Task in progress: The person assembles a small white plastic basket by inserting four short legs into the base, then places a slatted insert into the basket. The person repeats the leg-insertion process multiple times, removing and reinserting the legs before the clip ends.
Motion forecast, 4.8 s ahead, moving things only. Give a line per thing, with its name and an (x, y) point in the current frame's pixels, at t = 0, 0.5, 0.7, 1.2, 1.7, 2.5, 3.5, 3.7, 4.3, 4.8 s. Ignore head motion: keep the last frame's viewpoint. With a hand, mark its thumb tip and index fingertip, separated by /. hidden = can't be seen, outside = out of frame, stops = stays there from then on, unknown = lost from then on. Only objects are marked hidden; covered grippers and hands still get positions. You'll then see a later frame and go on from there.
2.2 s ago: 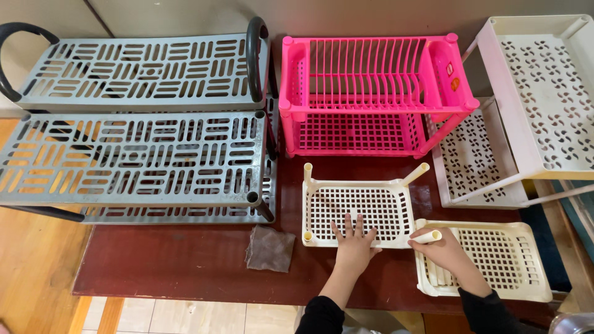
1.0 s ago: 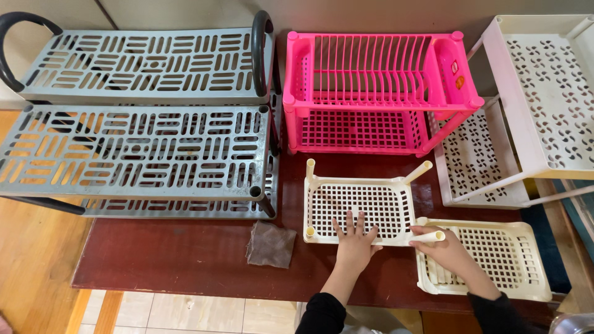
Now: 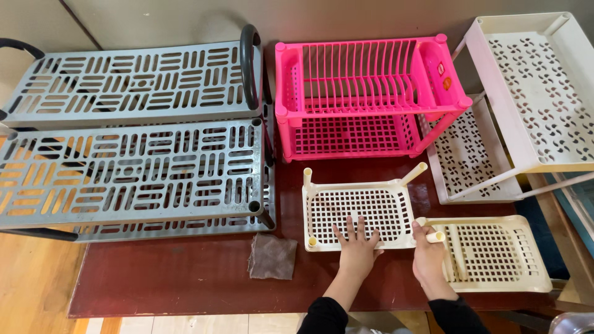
long white plastic tube: (432, 238) (429, 235) (433, 236) (437, 238) (438, 239) (438, 242) (445, 244) (449, 236) (467, 242) (463, 246)
left hand: (382, 251)/(376, 230) (382, 249)/(376, 228) (382, 251)/(378, 228) (382, 252)/(378, 228) (381, 256)/(379, 230) (378, 256)/(379, 231) (378, 258)/(381, 233) (378, 257)/(380, 232) (384, 254)/(374, 233) (362, 253)/(360, 246)
right hand: (416, 225)/(417, 237) (409, 237)/(418, 233) (413, 225)/(421, 234) (422, 236)/(428, 235) (416, 231)/(419, 245) (418, 232)/(428, 236) (426, 236)/(427, 240) (426, 234)/(433, 242) (459, 248)/(469, 243) (434, 236)/(439, 219)

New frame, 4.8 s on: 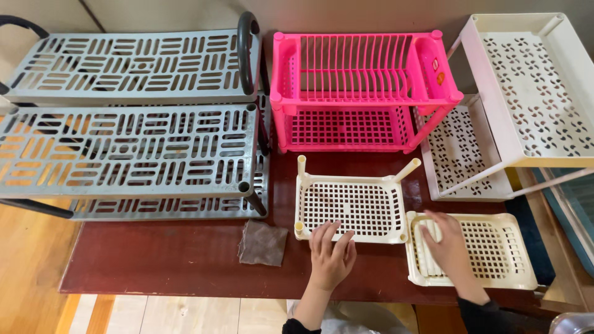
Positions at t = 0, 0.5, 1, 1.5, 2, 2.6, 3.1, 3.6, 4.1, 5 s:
long white plastic tube: (299, 228) (306, 229) (311, 232) (316, 232) (314, 234) (342, 219) (460, 238) (458, 246) stops
left hand: (350, 240)/(348, 232) (318, 219)/(312, 231) (318, 222)/(318, 227) (323, 230)/(322, 233) (323, 235)/(313, 239) (343, 211)/(341, 204) (377, 249)/(365, 220) (369, 238)/(363, 219) (315, 176)/(283, 162) (300, 154)/(293, 149)
right hand: (421, 229)/(427, 212) (319, 246)/(318, 215) (337, 235)/(318, 214) (334, 232)/(317, 214) (335, 236)/(320, 215) (350, 242)/(353, 220) (453, 257)/(463, 246) (452, 240)/(459, 226) (336, 227)/(337, 204) (328, 233)/(330, 206)

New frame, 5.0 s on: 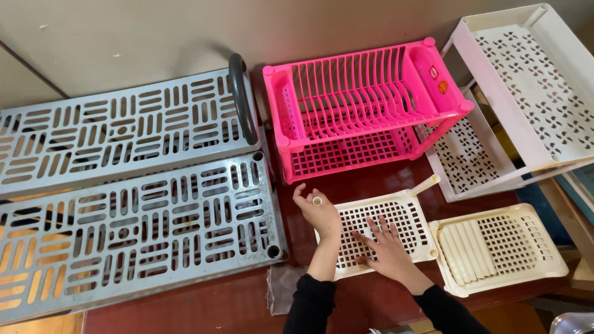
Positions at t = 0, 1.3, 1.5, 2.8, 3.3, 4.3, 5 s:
long white plastic tube: (317, 201) (316, 200) (319, 198) (491, 245) (495, 237) stops
left hand: (316, 190)/(307, 185) (319, 190)/(314, 181) (328, 190)/(329, 175) (409, 259)/(391, 231) (417, 274)/(390, 232) stops
right hand: (356, 262)/(351, 232) (354, 260)/(351, 231) (354, 259)/(351, 230) (490, 254)/(494, 242) (408, 207)/(424, 193) (415, 199)/(416, 193) (409, 195)/(411, 192)

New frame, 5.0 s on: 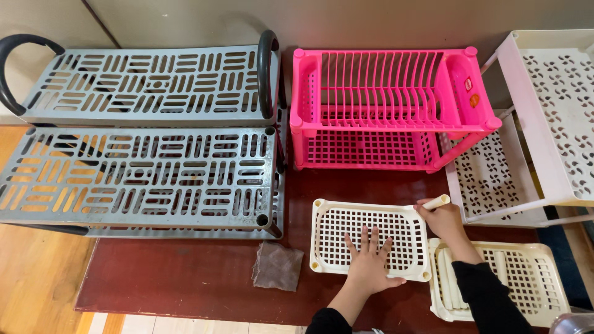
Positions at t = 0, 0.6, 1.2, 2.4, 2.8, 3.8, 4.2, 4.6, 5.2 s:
long white plastic tube: (434, 203) (435, 202) (436, 200) (442, 204) (443, 207) (482, 239) (504, 274) stops
left hand: (403, 283)/(386, 238) (404, 282)/(387, 236) (404, 282)/(387, 237) (403, 284)/(387, 238) (404, 282)/(388, 236) (403, 281)/(390, 237) (402, 281)/(388, 237) (405, 283)/(391, 237) (395, 260)/(386, 235)
right hand: (416, 206)/(419, 204) (420, 212)/(417, 206) (420, 207)/(418, 206) (425, 215)/(423, 212) (428, 215)/(425, 214) (461, 246)/(473, 245) (489, 286)/(502, 291) (490, 289)/(500, 293) (497, 271)/(503, 256)

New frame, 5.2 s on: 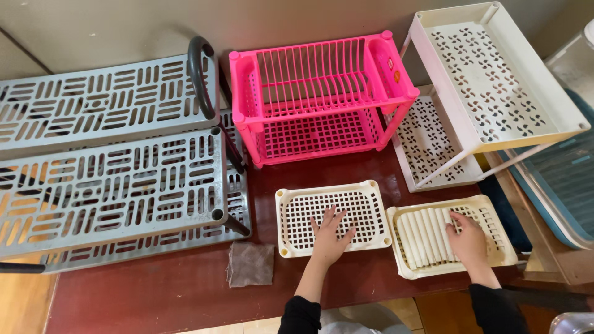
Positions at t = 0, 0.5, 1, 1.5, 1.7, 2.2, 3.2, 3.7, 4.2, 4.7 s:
white lattice basket base: (333, 219) (333, 217) (326, 204) (330, 215) (329, 209) (328, 205) (321, 207) stops
left hand: (356, 232)/(346, 212) (303, 254)/(272, 225) (286, 240)/(264, 218) (278, 223)/(268, 214) (270, 215)/(264, 205) (279, 217)/(266, 200) (293, 225)/(278, 210) (285, 240)/(280, 234) (288, 239)/(278, 235) (289, 240)/(281, 231)
right hand: (445, 225)/(449, 211) (383, 245)/(385, 218) (384, 220)/(381, 196) (390, 197)/(395, 196) (395, 188)/(390, 191) (387, 197)/(382, 192) (354, 214)/(365, 194) (305, 235)/(297, 216) stops

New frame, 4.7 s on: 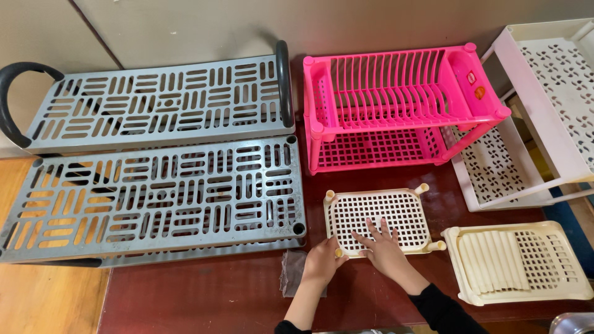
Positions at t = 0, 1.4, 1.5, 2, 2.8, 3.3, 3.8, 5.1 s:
short white plastic leg: (339, 252) (469, 247) (502, 247) (527, 252) stops
short white plastic leg: (436, 246) (436, 246) (436, 246) (436, 246) (438, 251) (437, 250) (438, 251) (545, 252)
left hand: (345, 257)/(336, 246) (420, 271)/(408, 243) (418, 272)/(409, 243) (412, 272)/(409, 250) (404, 258)/(409, 243) stops
right hand: (361, 252)/(352, 235) (466, 251)/(472, 242) (499, 252)/(504, 246) (532, 252)/(534, 247) (437, 256)/(438, 247) (436, 254)/(445, 251) (442, 258)/(438, 248) (539, 245)/(542, 231)

